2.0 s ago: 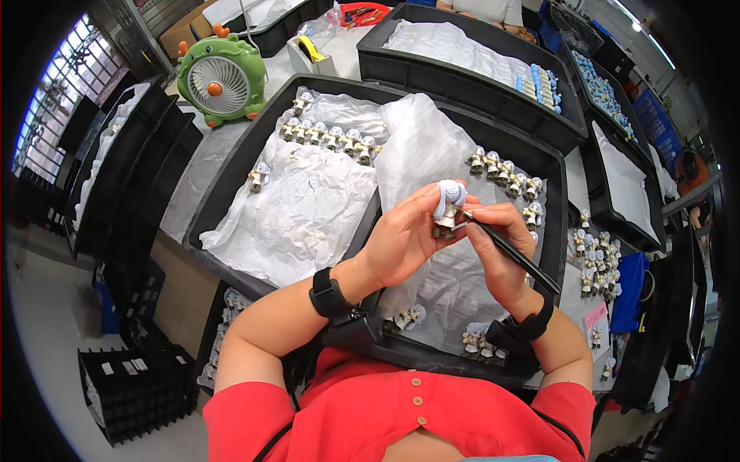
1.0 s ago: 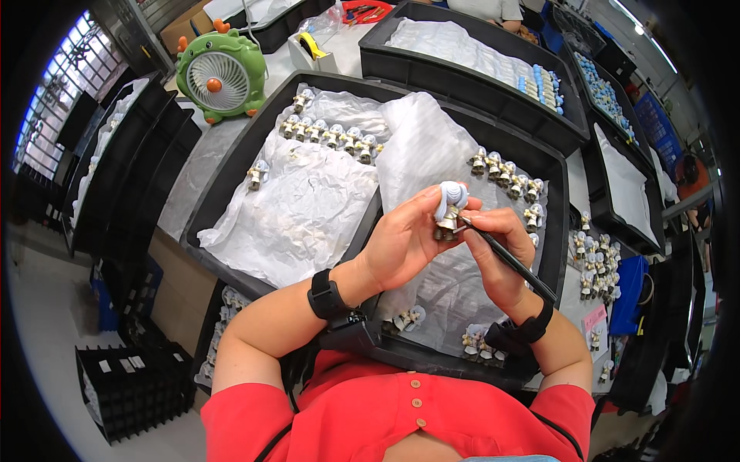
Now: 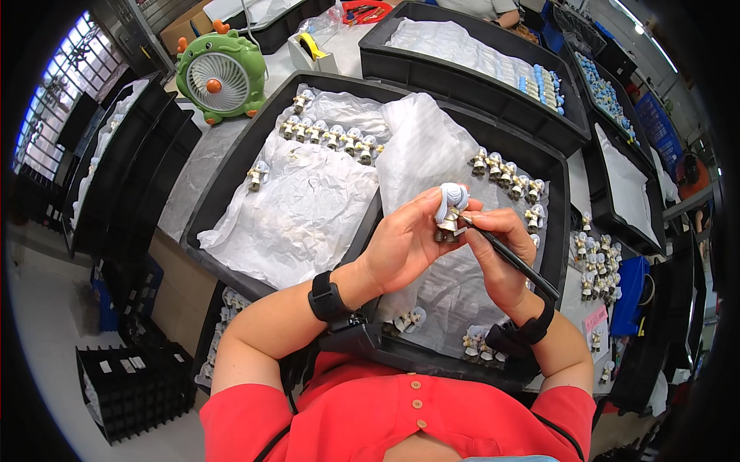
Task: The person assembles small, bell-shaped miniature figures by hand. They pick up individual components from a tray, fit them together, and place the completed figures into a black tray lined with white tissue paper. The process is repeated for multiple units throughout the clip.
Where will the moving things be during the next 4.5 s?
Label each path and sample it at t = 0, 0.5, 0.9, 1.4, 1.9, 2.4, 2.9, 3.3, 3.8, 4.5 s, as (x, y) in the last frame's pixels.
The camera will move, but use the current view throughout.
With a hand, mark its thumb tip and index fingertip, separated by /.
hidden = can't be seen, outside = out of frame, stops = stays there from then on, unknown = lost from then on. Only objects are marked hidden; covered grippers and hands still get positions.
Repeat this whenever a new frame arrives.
black pen-shaped craft tool: (510, 258) (510, 257) (510, 257) (510, 257) (511, 258) (509, 269) (516, 264) (504, 275) (507, 270) (503, 276)

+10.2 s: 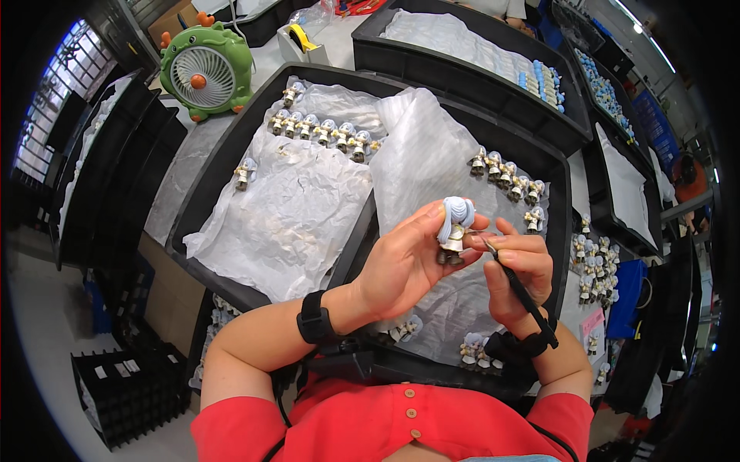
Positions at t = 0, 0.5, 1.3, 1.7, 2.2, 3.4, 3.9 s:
white-haired miniature figurine: (454, 230) (451, 223) (459, 232) (455, 242) (463, 232) (259, 158) hidden
black pen-shaped craft tool: (520, 292) (537, 280) (573, 286) hidden hidden hidden hidden
left hand: (432, 204)/(473, 202) (432, 193)/(468, 193) (442, 201)/(473, 199) (459, 218)/(455, 196) (453, 230)/(460, 184) (272, 158)/(264, 138) (269, 175)/(266, 157)
right hand: (480, 264)/(502, 257) (503, 244)/(520, 237) (559, 297)/(561, 300) (559, 285)/(568, 262) (447, 263)/(468, 194) (448, 241)/(450, 196) (457, 223)/(457, 192)

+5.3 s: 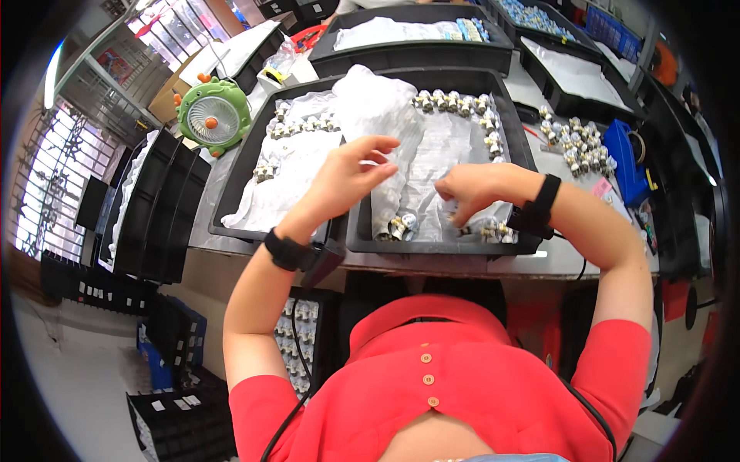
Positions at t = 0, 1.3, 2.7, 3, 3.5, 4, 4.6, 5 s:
white-haired miniature figurine: (469, 224) (373, 108) (376, 100) (374, 103) (375, 104) (380, 105) (392, 115) (378, 105)
left hand: (394, 168)/(397, 145) (367, 110)/(386, 106) (379, 117)/(378, 104) (374, 113)/(379, 106) (374, 115)/(380, 106) (370, 114)/(390, 111) (401, 135)/(407, 131) (368, 111)/(400, 113)
right hand: (461, 227)/(453, 198) (393, 153)/(384, 101) (400, 143)/(386, 95) (401, 145)/(386, 99) (400, 144)/(386, 99) (395, 150)/(389, 93) (388, 161)/(379, 94) (392, 154)/(392, 83)

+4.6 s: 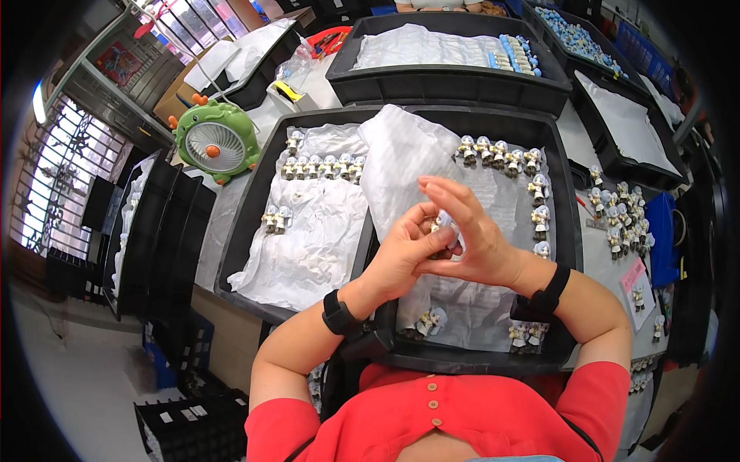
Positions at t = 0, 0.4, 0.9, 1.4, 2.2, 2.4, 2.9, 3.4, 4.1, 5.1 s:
white-haired miniature figurine: (445, 232) (428, 214) (430, 216) (432, 216) (426, 199) (426, 198) (420, 202) (366, 184) hidden hidden
left hand: (446, 229)/(450, 211) (408, 194)/(446, 192) (404, 192)/(448, 191) (405, 191)/(452, 195) (403, 190)/(429, 178) (416, 200)/(422, 168) (434, 217)/(425, 167) (398, 185)/(383, 146) (311, 217)/(301, 203) (385, 229)/(393, 205)
right hand: (426, 259)/(429, 188) (431, 248)/(447, 166) (433, 251)/(437, 162) (438, 238)/(428, 185) (445, 226)/(442, 192) (448, 216)/(449, 190) (446, 211)/(438, 196) (453, 203)/(439, 189) (489, 146)/(480, 139) (515, 215)/(508, 198)

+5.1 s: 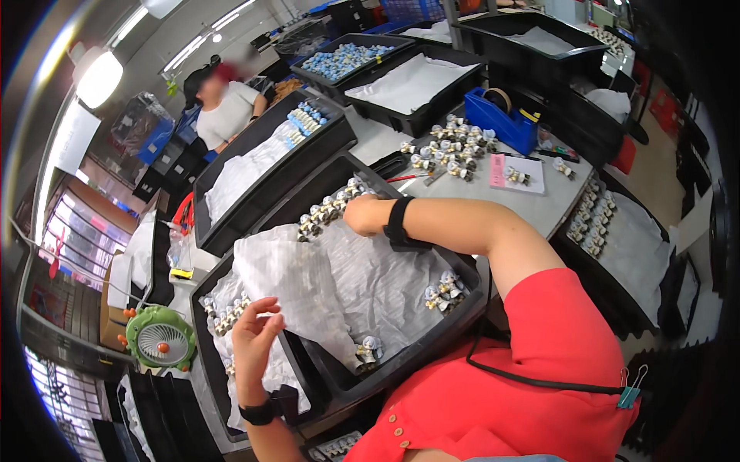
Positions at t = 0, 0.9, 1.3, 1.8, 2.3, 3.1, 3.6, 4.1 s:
white-haired miniature figurine: hidden (280, 285) (296, 290) (291, 287) (291, 289) (286, 287) (292, 291) (289, 293)
left hand: (279, 317)/(274, 300) (275, 297)/(283, 283) (293, 294)/(289, 279) (286, 293)/(283, 269) (299, 292)/(282, 272) (270, 293)/(278, 272) (277, 290)/(291, 271) (265, 291)/(285, 271)
right hand: (377, 232)/(365, 226) (289, 285)/(269, 275) (310, 312)/(264, 276) (306, 306)/(262, 266) (311, 310)/(266, 272) (310, 306)/(272, 261) (311, 309)/(263, 272) (310, 313)/(264, 262)

